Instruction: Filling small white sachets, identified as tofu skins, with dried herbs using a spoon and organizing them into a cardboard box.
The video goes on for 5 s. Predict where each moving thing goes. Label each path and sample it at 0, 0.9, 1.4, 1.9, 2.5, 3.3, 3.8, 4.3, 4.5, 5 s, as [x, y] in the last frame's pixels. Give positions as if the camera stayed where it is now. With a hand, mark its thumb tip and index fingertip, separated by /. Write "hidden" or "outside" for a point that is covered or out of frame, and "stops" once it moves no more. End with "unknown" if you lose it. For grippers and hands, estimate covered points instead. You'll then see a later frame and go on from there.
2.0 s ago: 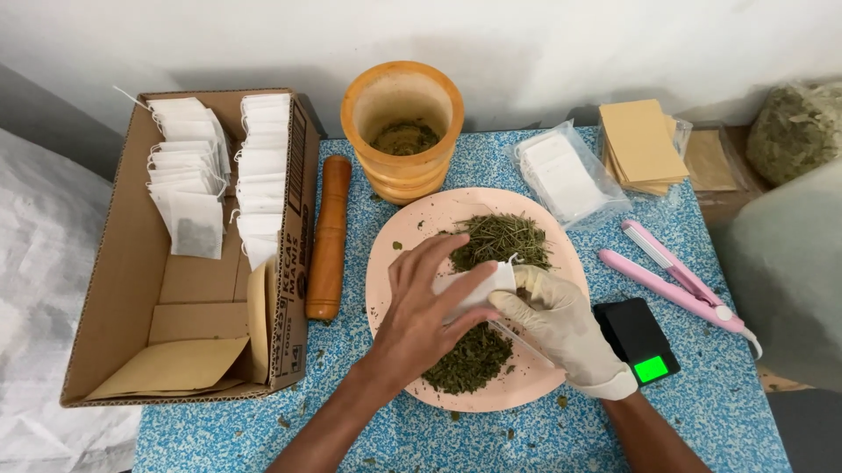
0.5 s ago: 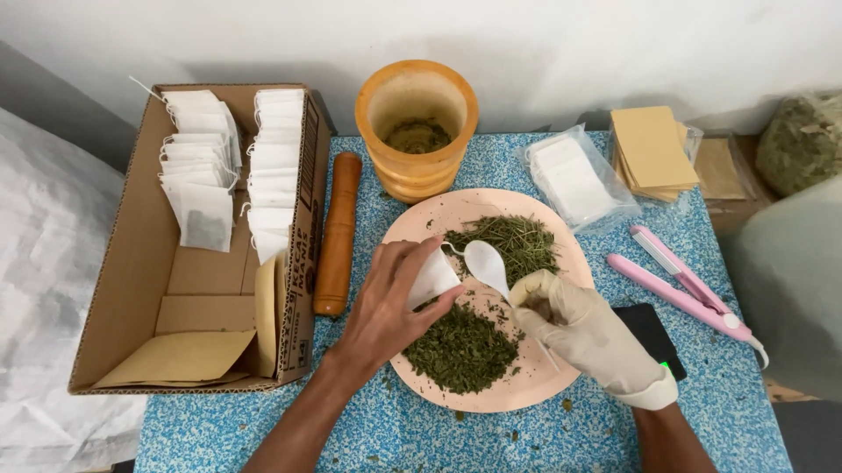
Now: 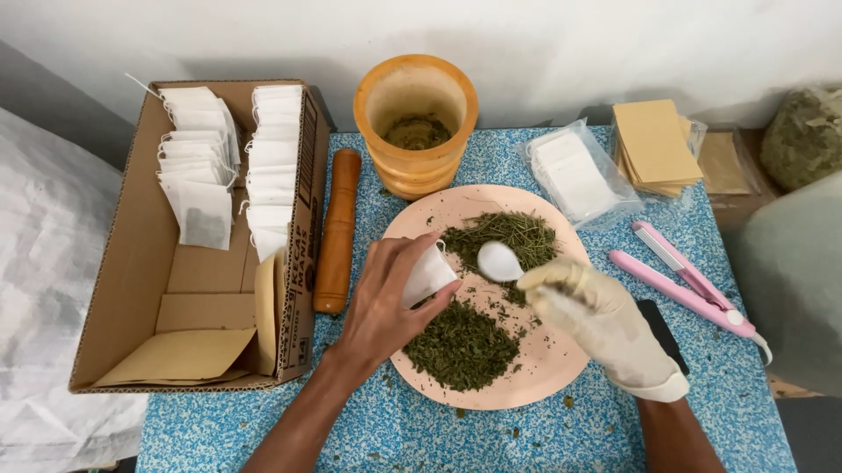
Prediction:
white drawstring sachet: [429, 275] [440, 280] [439, 278] [459, 297] [470, 301] [440, 276] [443, 278] stops
white plastic spoon: [529, 280] [514, 291] [531, 285] [556, 266] [529, 273] [553, 263] [513, 292] [527, 281] [533, 284] [533, 288]
left hand: [455, 289]/[436, 236] [462, 299]/[446, 244] [461, 297]/[448, 242] [478, 325]/[470, 263] [493, 337]/[476, 268] [458, 295]/[444, 239] [462, 295]/[450, 246] [459, 298]/[448, 245] [462, 297]/[447, 246] [463, 297]/[453, 249]
right hand: [535, 304]/[524, 286] [525, 274]/[509, 282] [549, 266]/[532, 274] [581, 252]/[561, 255] [532, 276]/[515, 275] [576, 247]/[553, 254] [525, 276]/[508, 292] [542, 267]/[522, 281] stops

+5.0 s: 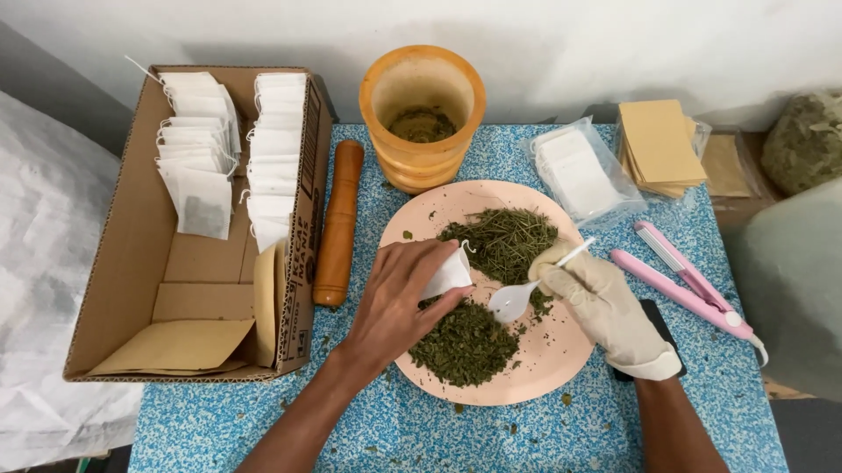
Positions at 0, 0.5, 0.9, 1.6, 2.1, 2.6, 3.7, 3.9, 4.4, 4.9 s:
white drawstring sachet: [449, 273] [451, 274] [450, 272] [464, 292] [467, 291] [462, 281] [451, 276] [453, 278] [453, 276] [462, 290]
white plastic spoon: [535, 284] [523, 282] [524, 285] [560, 261] [526, 271] [537, 292] [530, 290] [527, 288] [542, 279] [565, 259]
left hand: [464, 292]/[456, 244] [465, 295]/[459, 244] [464, 296]/[455, 244] [480, 322]/[474, 260] [482, 320]/[473, 261] [478, 317]/[464, 250] [467, 301]/[456, 242] [467, 301]/[459, 247] [465, 302]/[461, 246] [472, 318]/[473, 257]
right hand: [547, 266]/[526, 276] [533, 264]/[518, 278] [537, 264]/[522, 276] [584, 242]/[568, 250] [530, 269]/[515, 274] [541, 297]/[536, 281] [538, 267]/[521, 285] [533, 268]/[520, 286] [555, 253]/[544, 265] [590, 240]/[571, 248]

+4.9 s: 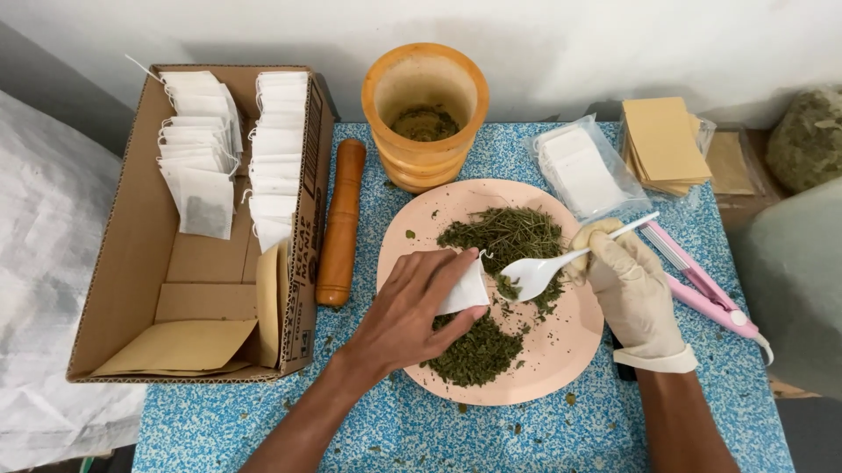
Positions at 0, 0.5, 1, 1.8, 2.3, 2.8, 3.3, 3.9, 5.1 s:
white drawstring sachet: [467, 288] [473, 287] [459, 274] [454, 271] [456, 272] [457, 272] [458, 273] [461, 277] [453, 272]
white plastic spoon: [570, 256] [535, 285] [567, 268] [518, 275] [524, 278] [517, 281] [520, 282] [562, 262] [555, 261]
left hand: [477, 315]/[477, 255] [485, 315]/[475, 254] [471, 299]/[458, 243] [467, 292]/[459, 235] [469, 292]/[461, 237] [468, 294]/[462, 244] [472, 295]/[463, 242] [472, 299]/[467, 245] [472, 301]/[454, 232]
right hand: [595, 237]/[576, 245] [538, 285]/[517, 279] [587, 258]/[560, 267] [526, 259]/[507, 268] [538, 261]/[521, 270] [529, 266]/[516, 280] [527, 265]/[514, 277] [586, 241]/[569, 247] [573, 250]/[552, 250]

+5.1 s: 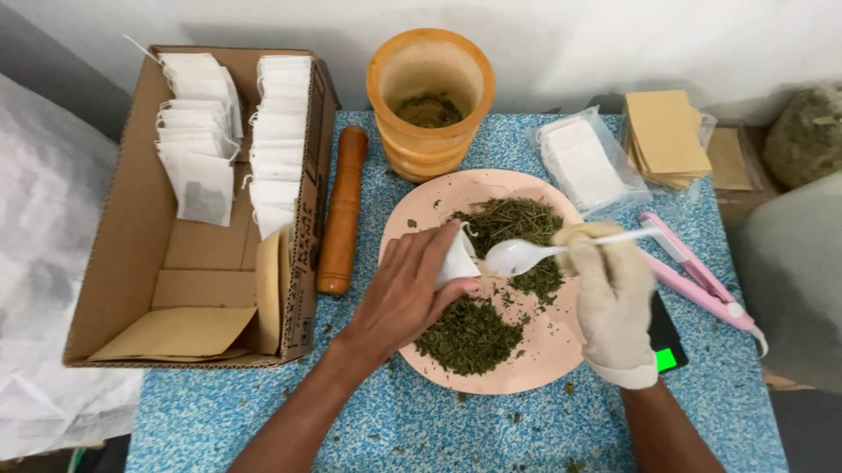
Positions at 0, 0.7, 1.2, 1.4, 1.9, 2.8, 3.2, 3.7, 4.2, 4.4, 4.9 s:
white drawstring sachet: [458, 260] [458, 261] [458, 260] [459, 259] [460, 257] [472, 272] [466, 268] [454, 262] stops
white plastic spoon: [560, 250] [521, 271] [515, 268] [516, 272] [518, 271] [544, 261] [546, 291] [513, 274] [524, 283] [530, 283] [539, 281]
left hand: [477, 289]/[459, 220] [476, 285]/[464, 221] [476, 283]/[458, 218] [476, 284]/[464, 218] [477, 283]/[462, 215] [485, 303]/[469, 238] [480, 296]/[466, 233] stops
right hand: [579, 239]/[558, 238] [535, 255]/[515, 263] [527, 259]/[508, 264] [526, 258]/[508, 265] [535, 252]/[512, 261] [556, 268]/[533, 259] [549, 290]/[532, 283] [534, 255]/[511, 267] [541, 261]/[521, 273] [543, 258]/[528, 273] [546, 257]/[535, 274]

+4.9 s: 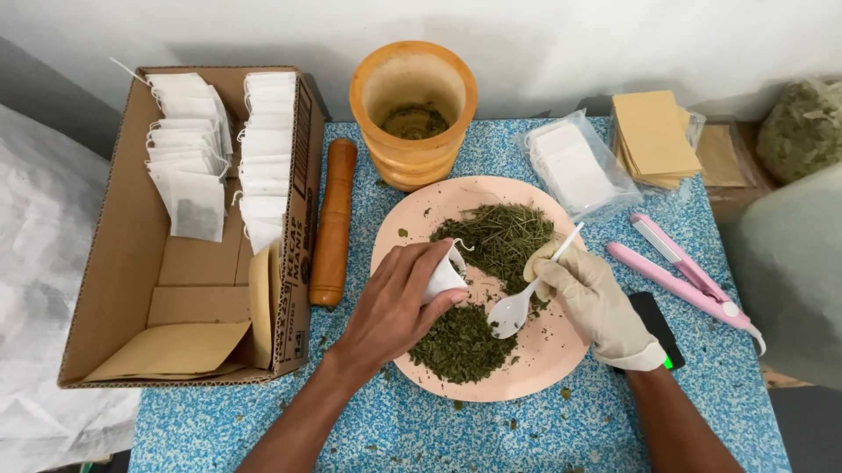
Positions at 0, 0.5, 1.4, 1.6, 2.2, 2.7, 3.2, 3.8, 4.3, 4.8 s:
white plastic spoon: [531, 286] [525, 278] [518, 279] [525, 267] [505, 281] [520, 277] [546, 250] [544, 272] [515, 324] [526, 354]
left hand: [463, 295]/[450, 242] [466, 297]/[454, 243] [464, 296]/[452, 243] [464, 295]/[451, 241] [462, 295]/[451, 242] [464, 297]/[449, 242] [474, 309]/[459, 248] [464, 302]/[449, 243] [461, 293]/[440, 239] [471, 306]/[452, 250]
right hand: [537, 262]/[527, 279] [534, 260]/[522, 278] [532, 262]/[512, 269] [539, 253]/[519, 256] [522, 267]/[499, 276] [539, 254]/[519, 266] [576, 236]/[556, 239] [575, 272]/[559, 266] [527, 351]/[520, 317] [501, 317]/[500, 278]

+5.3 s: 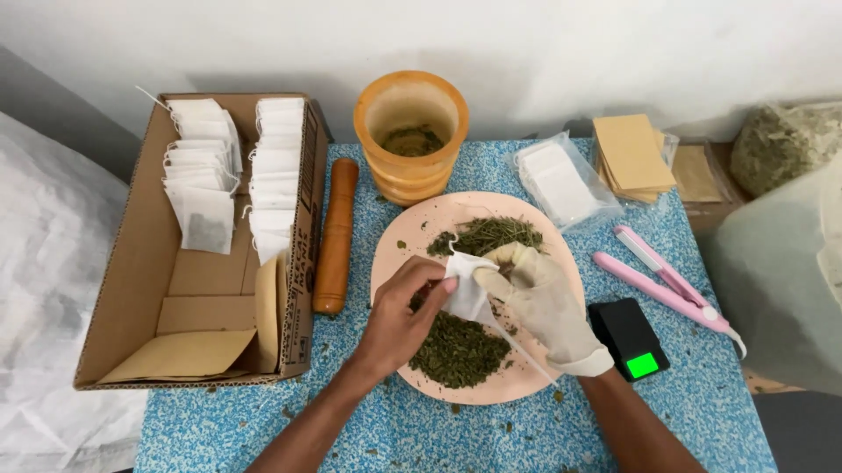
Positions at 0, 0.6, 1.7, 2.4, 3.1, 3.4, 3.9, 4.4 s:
white drawstring sachet: [467, 286] [474, 290] [466, 274] [461, 270] [468, 278] [473, 279] [463, 286] [457, 276]
left hand: [449, 279]/[458, 280] [461, 286]/[461, 292] [446, 277]/[449, 283] [458, 284]/[452, 290] [457, 286]/[446, 297] [458, 286]/[455, 289] [452, 282]/[451, 290] [445, 277]/[445, 288]
right hand: [472, 274]/[475, 266] [486, 272]/[478, 268] [441, 291]/[460, 297] [458, 297]/[464, 288] [461, 278]/[463, 269] [455, 265]/[460, 258] [470, 290]/[470, 292] [458, 299]/[459, 297]

